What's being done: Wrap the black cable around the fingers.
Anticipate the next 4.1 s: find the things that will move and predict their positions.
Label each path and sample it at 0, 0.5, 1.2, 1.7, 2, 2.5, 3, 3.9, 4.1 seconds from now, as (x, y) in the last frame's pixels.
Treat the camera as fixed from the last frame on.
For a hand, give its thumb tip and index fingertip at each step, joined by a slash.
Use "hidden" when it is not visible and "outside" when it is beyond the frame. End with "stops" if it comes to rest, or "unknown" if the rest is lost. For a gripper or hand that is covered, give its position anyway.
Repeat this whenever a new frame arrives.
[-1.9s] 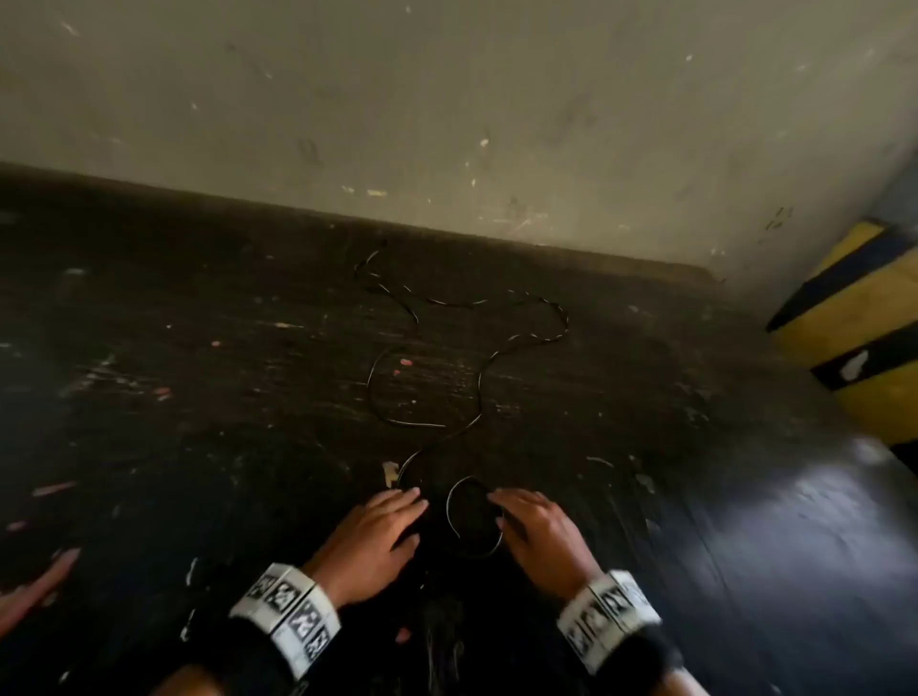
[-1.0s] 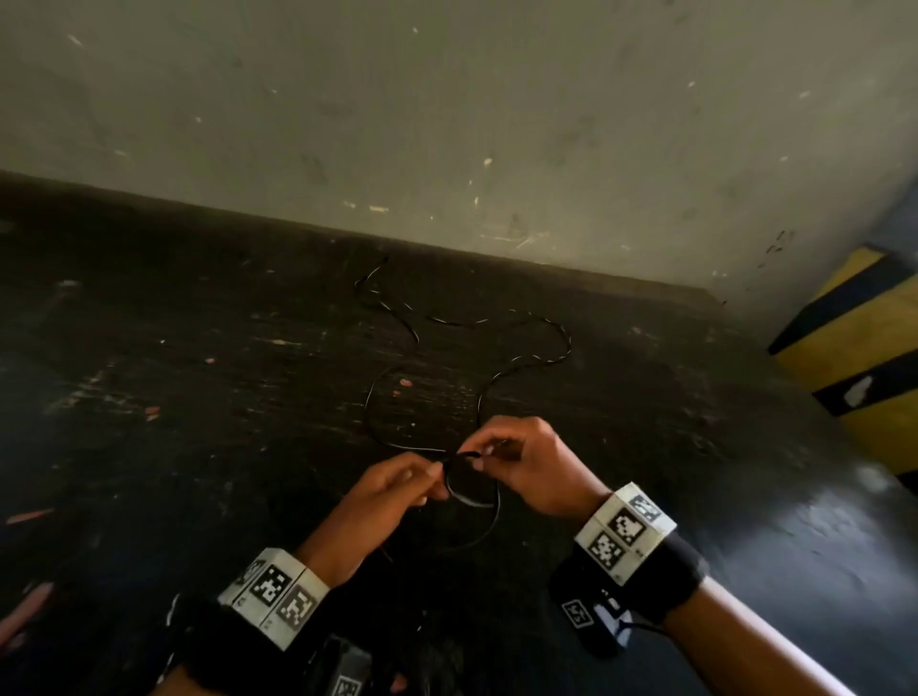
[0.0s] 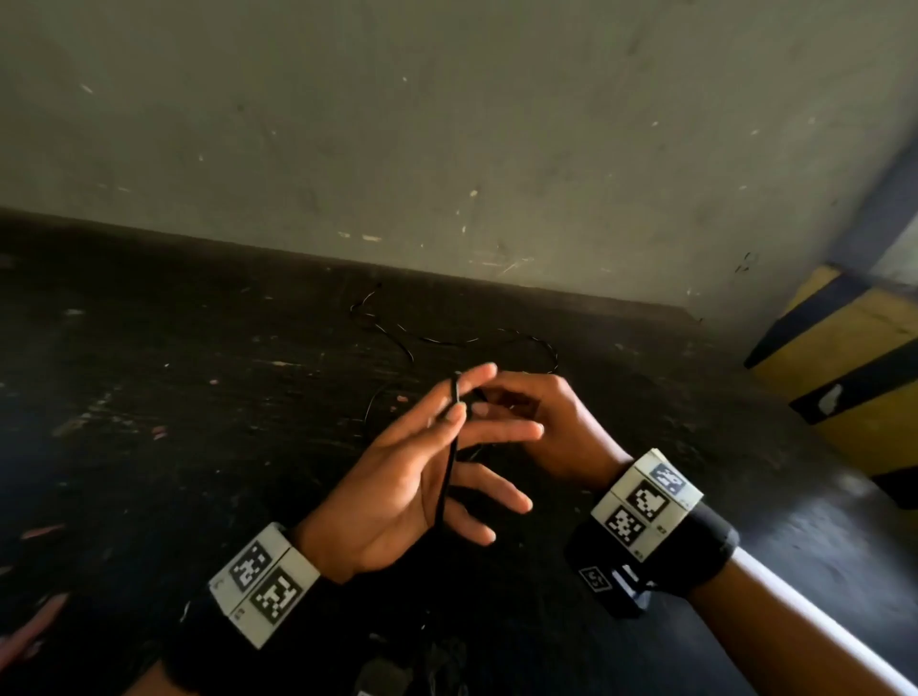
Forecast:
black cable: (453, 438) (393, 425) (405, 408) (428, 425) (430, 424) (448, 418) (427, 406) (432, 422) (407, 407)
left hand: (460, 405)/(495, 371) (364, 348)/(379, 311) (368, 377)/(381, 335) (418, 411)/(448, 372) (430, 411)/(466, 378) (452, 404)/(497, 393) (435, 340)/(479, 316) (431, 421)/(473, 394) (410, 361)/(462, 335)
right hand: (480, 407)/(463, 389) (417, 510)/(400, 489) (427, 392)/(424, 399) (453, 340)/(472, 336) (470, 346)/(493, 350) (496, 315)/(508, 329) (479, 379)/(480, 409) (477, 327)/(505, 325) (458, 334)/(478, 359)

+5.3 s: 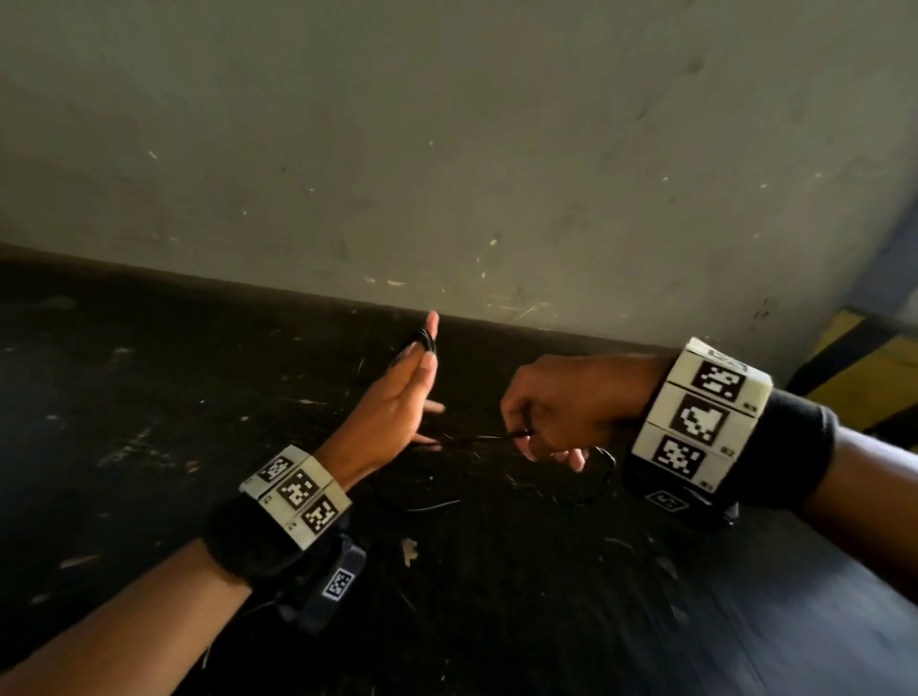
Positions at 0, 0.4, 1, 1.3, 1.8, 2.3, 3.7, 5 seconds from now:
black cable: (426, 380) (430, 433) (403, 330) (409, 358) (430, 459) (396, 291) (433, 335) (450, 384)
left hand: (438, 353)/(438, 308) (439, 413)/(458, 376) (403, 261)/(432, 236) (419, 299)/(424, 270) (447, 428)/(474, 395) (386, 225)/(414, 197) (438, 263)/(482, 234) (473, 324)/(534, 312)
right hand: (525, 446)/(520, 452) (505, 352)/(518, 356) (434, 443)/(428, 453) (406, 495)/(406, 492) (522, 375)/(546, 382) (428, 453)/(427, 454) (468, 385)/(466, 401) (502, 369)/(514, 392)

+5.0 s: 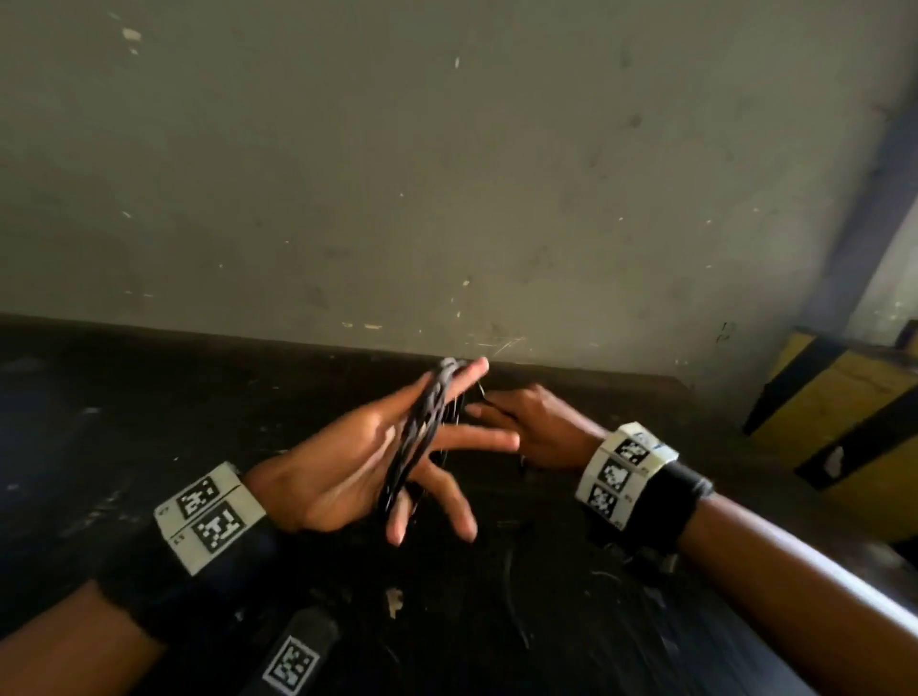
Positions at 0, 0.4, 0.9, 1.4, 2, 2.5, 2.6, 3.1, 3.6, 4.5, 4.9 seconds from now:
black cable: (420, 428) (410, 341) (353, 344) (307, 350) (435, 320) (416, 311) (404, 317) (428, 370) (430, 467) (407, 331) (388, 458)
left hand: (435, 372)/(492, 357) (399, 279)/(413, 268) (338, 290)/(330, 263) (292, 295)/(281, 272) (431, 263)/(448, 221) (403, 243)/(418, 214) (393, 259)/(399, 229) (438, 327)/(434, 282) (457, 427)/(474, 462) (415, 277)/(422, 246) (405, 419)/(432, 420)
right hand: (472, 409)/(485, 431) (400, 455)/(391, 442) (456, 447)/(458, 467) (532, 501)/(564, 540) (451, 416)/(472, 336) (413, 423)/(404, 432) (414, 445)/(404, 447) (459, 448)/(435, 448) (495, 391)/(516, 394) (391, 451)/(384, 464) (472, 383)/(481, 392)

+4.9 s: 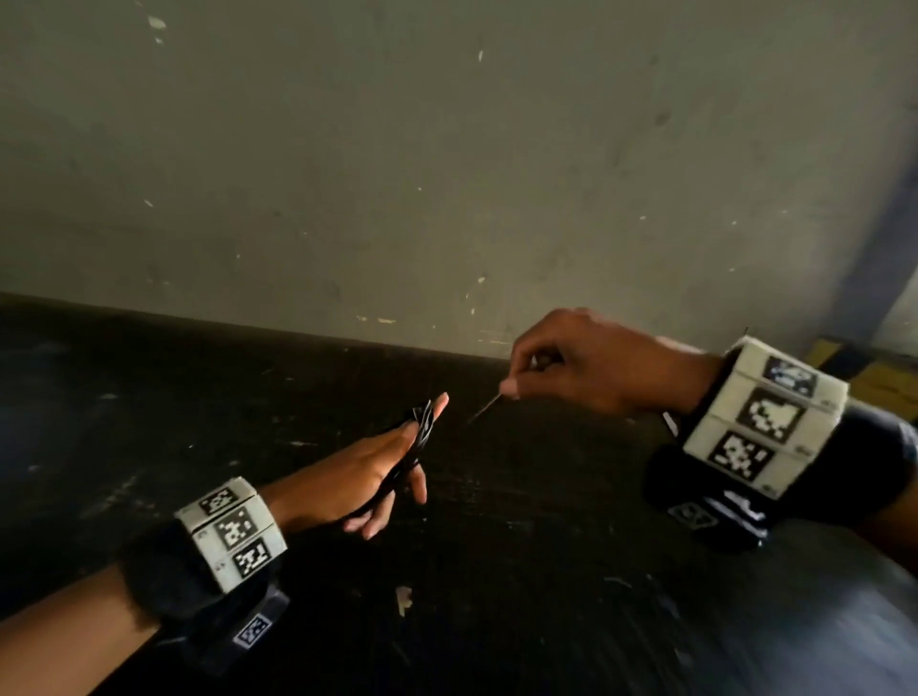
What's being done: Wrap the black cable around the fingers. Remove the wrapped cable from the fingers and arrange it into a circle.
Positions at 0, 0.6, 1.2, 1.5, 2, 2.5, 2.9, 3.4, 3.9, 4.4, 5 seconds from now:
black cable: (406, 459) (404, 426) (406, 397) (425, 481) (435, 623) (457, 692) outside outside outside outside outside
left hand: (424, 420)/(450, 421) (426, 371)/(468, 343) (410, 347)/(428, 326) (442, 471)/(495, 497) (447, 537)/(452, 586) (455, 542)/(469, 619) (466, 587)/outside (440, 630)/(456, 677) outside outside outside
right hand: (496, 385)/(504, 395) (465, 364)/(473, 385) (408, 469)/(412, 475) (420, 513)/(429, 477) (414, 592)/(422, 546) (457, 637)/(430, 587) outside/(424, 661) outside/(426, 681) outside outside (194, 682)/(185, 685)

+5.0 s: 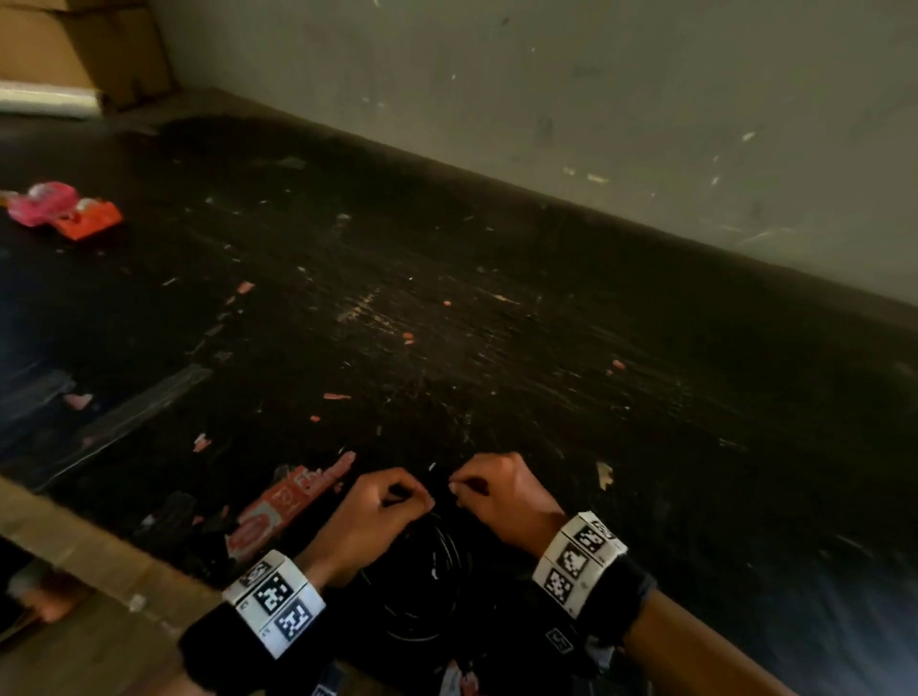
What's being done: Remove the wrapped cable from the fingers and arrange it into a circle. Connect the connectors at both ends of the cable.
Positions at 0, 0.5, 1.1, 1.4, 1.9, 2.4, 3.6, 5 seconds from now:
black cable: (413, 571) (618, 576) (838, 664) (853, 614) (815, 565) (811, 554) (833, 629) (335, 594)
black tape strip: hidden (641, 505) (876, 565) outside (823, 470) (823, 447) (871, 532) hidden
left hand: (430, 496)/(434, 500) (650, 513)/(628, 531) (848, 551)/(856, 576) (851, 499)/(849, 531) (794, 444)/(804, 425) (825, 435)/(811, 467) (868, 532)/(850, 554) (304, 518)/(312, 524)
right hand: (454, 484)/(444, 482) (648, 497)/(646, 507) (910, 606)/(890, 566) outside (836, 539)/(828, 531) (841, 506)/(822, 497) (855, 535)/(885, 508) (450, 555)/(447, 549)

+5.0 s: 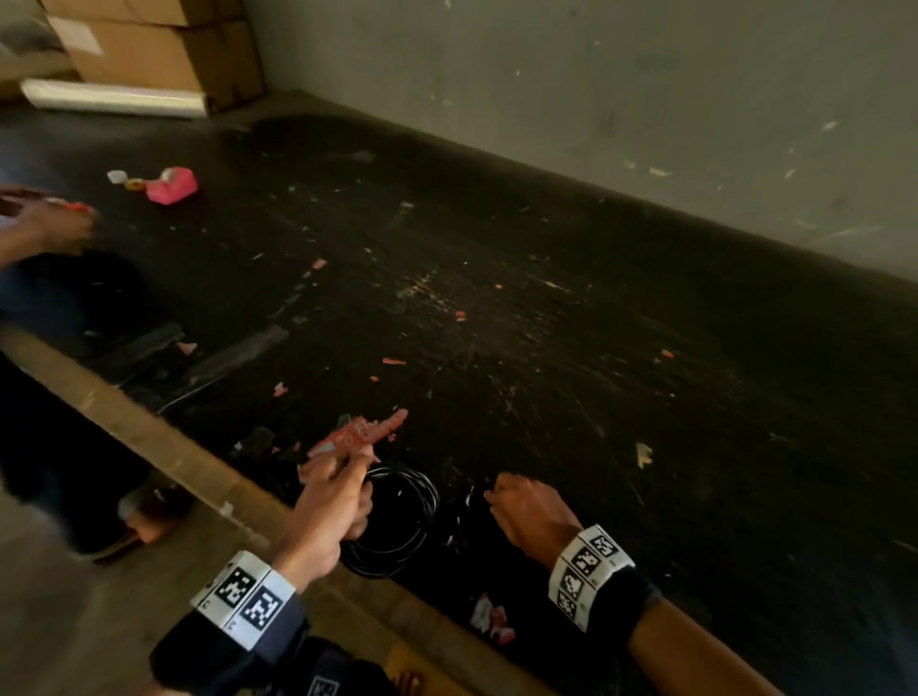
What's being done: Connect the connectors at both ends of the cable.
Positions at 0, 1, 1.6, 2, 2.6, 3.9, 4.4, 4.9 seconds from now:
black cable: (387, 517) (671, 542) (737, 513) (760, 497) (772, 499) (797, 517) (787, 522) (708, 558)
black tape strip: hidden (717, 485) (800, 504) (787, 441) (795, 443) (835, 456) (851, 518) (753, 579)
left hand: (364, 451)/(371, 456) (703, 473)/(701, 499) (756, 427)/(751, 451) (795, 410)/(779, 427) (782, 422)/(786, 448) (821, 456)/(812, 489) (735, 533)/(723, 510) (656, 534)/(654, 526)
right hand: (488, 503)/(485, 501) (737, 494)/(727, 471) (870, 523)/(870, 507) (785, 479)/(773, 465) (794, 490)/(783, 479) (819, 464)/(858, 456) (860, 514)/(872, 498) (760, 584)/(761, 577)

